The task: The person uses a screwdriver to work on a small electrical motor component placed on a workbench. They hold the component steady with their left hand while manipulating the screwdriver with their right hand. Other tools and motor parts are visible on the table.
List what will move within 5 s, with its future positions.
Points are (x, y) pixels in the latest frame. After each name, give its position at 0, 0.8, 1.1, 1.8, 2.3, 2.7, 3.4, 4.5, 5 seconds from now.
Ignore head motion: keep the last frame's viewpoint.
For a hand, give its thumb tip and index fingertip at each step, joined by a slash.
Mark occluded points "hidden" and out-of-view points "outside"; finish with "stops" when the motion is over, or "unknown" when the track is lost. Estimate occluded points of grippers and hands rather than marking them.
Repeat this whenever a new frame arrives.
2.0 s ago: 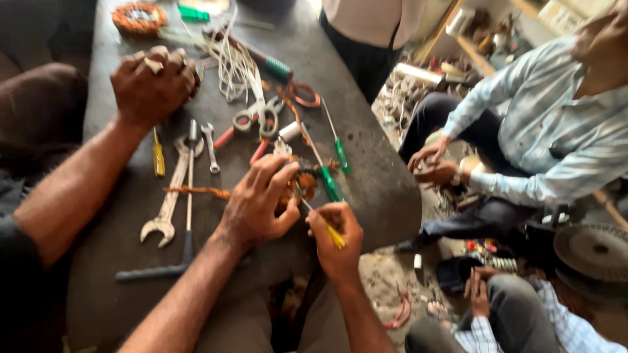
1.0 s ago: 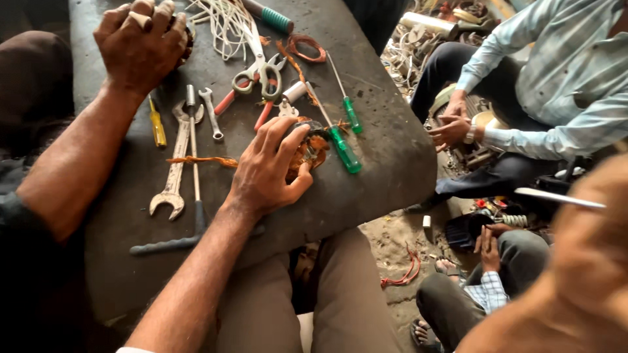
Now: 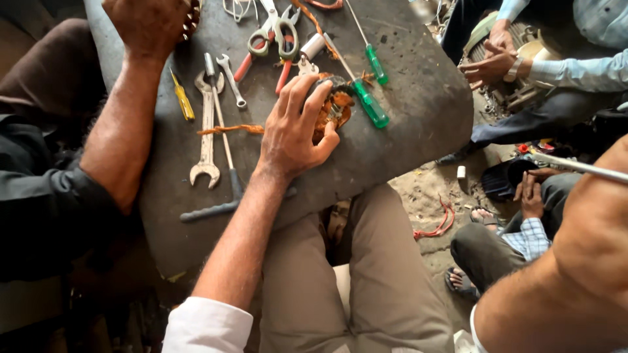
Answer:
yellow-handled screwdriver: (608, 174) (609, 141) (394, 123) (382, 152) (370, 147) (370, 148) (375, 144) (374, 144) (363, 137)
left hand: (329, 127)/(326, 82) (327, 132)/(325, 86) (332, 126)/(323, 84) (339, 132)/(324, 84) (340, 135)/(328, 86) stops
right hand: outside/(608, 150) outside/(598, 73) (453, 94)/(383, 117) (370, 134)/(380, 132) (355, 137)/(364, 135) (354, 136)/(362, 135) (359, 134)/(364, 129) (358, 132)/(362, 131) (347, 124)/(351, 126)

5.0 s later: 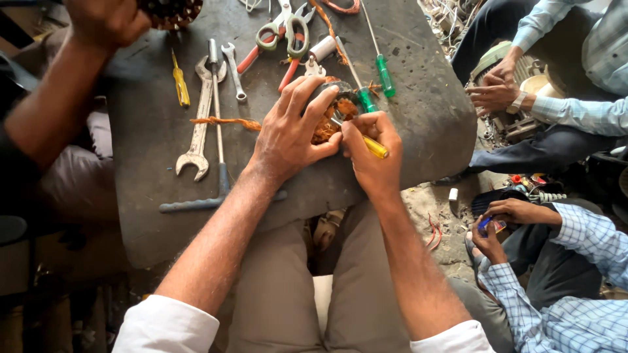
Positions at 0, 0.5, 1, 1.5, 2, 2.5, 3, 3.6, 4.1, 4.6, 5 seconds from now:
yellow-handled screwdriver: (363, 139) (357, 143) (358, 136) (352, 139) (356, 143) (373, 146) (371, 147) (367, 150) (360, 154) (366, 147) (367, 146)
right hand: (348, 124)/(353, 126) (341, 130)/(349, 129) (350, 129)/(353, 126) (341, 138)/(344, 130) (350, 141)/(351, 138) (372, 141)/(373, 141) (369, 140)/(372, 143) (363, 141)/(364, 143) (354, 146)/(360, 148) (366, 137)/(366, 137) (369, 138)/(366, 139)

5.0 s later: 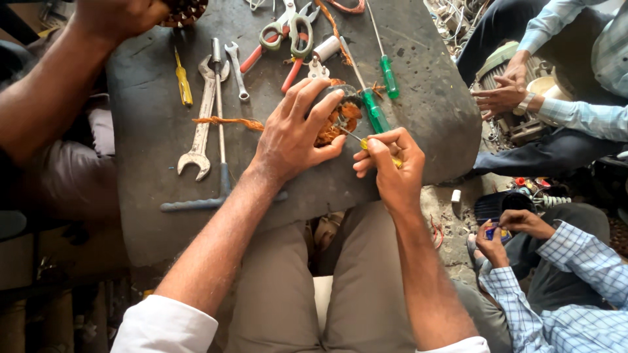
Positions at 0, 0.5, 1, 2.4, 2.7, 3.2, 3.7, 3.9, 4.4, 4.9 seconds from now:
yellow-handled screwdriver: (373, 148) (377, 149) (373, 151) (373, 151) (369, 148) (364, 139) (354, 144) (351, 147) (360, 148) (374, 147)
right hand: (375, 140)/(372, 141) (378, 141)/(378, 142) (374, 145)/(374, 143) (371, 148)/(370, 142) (366, 146)/(367, 140) (354, 132)/(355, 123) (340, 142)/(342, 128) (337, 147)/(338, 130) (357, 143)/(347, 141) (398, 139)/(372, 140)

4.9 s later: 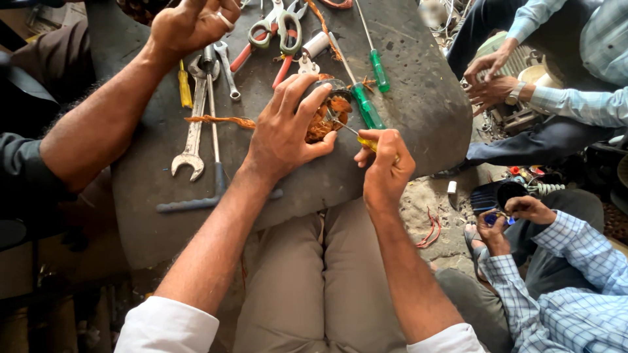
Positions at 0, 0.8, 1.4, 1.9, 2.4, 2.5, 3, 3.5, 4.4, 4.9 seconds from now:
yellow-handled screwdriver: (366, 142) (363, 145) (362, 147) (361, 147) (360, 146) (359, 147) (369, 145) (354, 145) stops
right hand: (389, 133)/(364, 135) (368, 132)/(358, 136) (369, 133)/(359, 139) (366, 134)/(359, 141) (363, 134)/(358, 145) (361, 134)/(358, 147) (362, 134)/(370, 134) (344, 147)/(354, 138) (344, 143)/(345, 135) (344, 143)/(346, 137)

